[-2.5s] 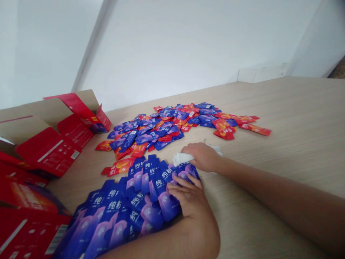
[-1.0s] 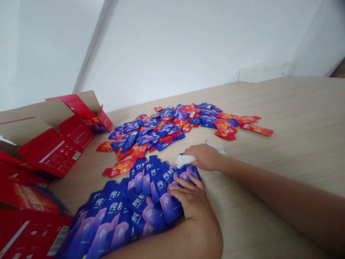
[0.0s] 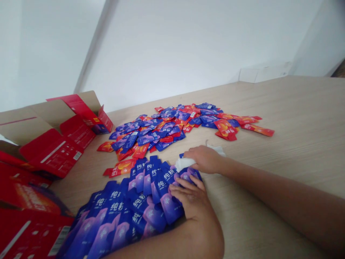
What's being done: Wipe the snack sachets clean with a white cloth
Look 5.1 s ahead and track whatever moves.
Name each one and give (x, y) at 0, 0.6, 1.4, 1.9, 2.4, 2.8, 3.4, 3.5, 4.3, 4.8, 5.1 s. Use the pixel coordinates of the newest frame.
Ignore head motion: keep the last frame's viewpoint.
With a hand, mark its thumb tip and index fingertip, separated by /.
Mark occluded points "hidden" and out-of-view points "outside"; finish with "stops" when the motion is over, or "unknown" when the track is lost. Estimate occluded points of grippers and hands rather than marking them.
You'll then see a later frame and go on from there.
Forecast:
white cloth: (185, 163) (186, 160) (183, 168) (183, 172) (183, 170) (183, 162) (184, 172) (184, 168) (187, 157) (188, 158) (184, 168)

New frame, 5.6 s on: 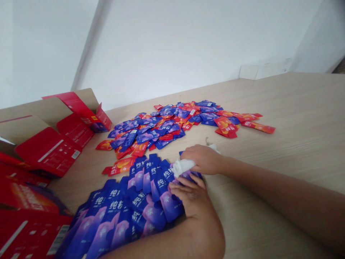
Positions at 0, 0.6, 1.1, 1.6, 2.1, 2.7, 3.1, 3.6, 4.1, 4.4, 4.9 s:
white cloth: (183, 166) (183, 164) (183, 167) (184, 168) (184, 164) (183, 168) (185, 160) (186, 159) (186, 159) (184, 166) (185, 167)

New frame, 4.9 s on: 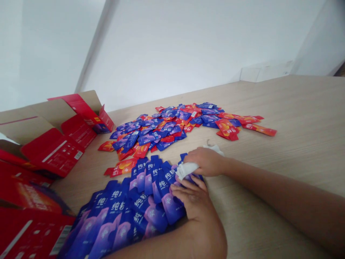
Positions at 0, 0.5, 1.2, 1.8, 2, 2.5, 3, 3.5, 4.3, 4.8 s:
white cloth: (187, 169) (186, 171) (187, 161) (189, 156) (187, 160) (188, 158) (188, 157) (188, 158) (185, 170) (186, 169)
right hand: (193, 171)/(187, 166) (192, 172)/(187, 166) (194, 165)/(189, 159) (194, 160)/(191, 156) (192, 164)/(188, 158) (193, 163)/(188, 157) (193, 160)/(189, 155) (193, 160)/(188, 155) (191, 169)/(186, 164) (191, 169)/(186, 163)

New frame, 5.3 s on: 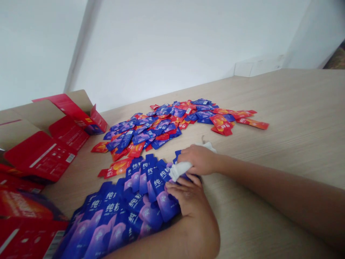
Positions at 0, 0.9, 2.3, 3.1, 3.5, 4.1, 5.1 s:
white cloth: (180, 170) (181, 156) (182, 156) (180, 167) (180, 163) (180, 164) (180, 166)
right hand: (186, 169)/(181, 163) (188, 160)/(183, 154) (187, 160)/(183, 153) (187, 169)/(180, 164) (187, 166)/(180, 160) (187, 167)/(181, 160) (187, 167)/(181, 162)

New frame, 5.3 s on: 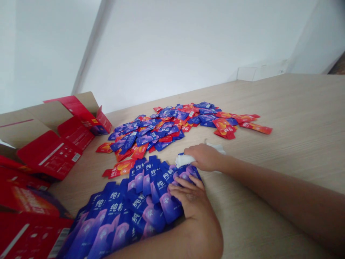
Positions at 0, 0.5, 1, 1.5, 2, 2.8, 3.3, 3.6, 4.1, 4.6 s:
white cloth: (184, 160) (183, 163) (183, 161) (181, 170) (183, 169) (184, 159) (182, 164) stops
right hand: (191, 163)/(187, 158) (190, 166)/(185, 161) (190, 165)/(186, 159) (188, 172)/(183, 165) (189, 171)/(184, 164) (190, 162)/(186, 156) (189, 167)/(183, 160) stops

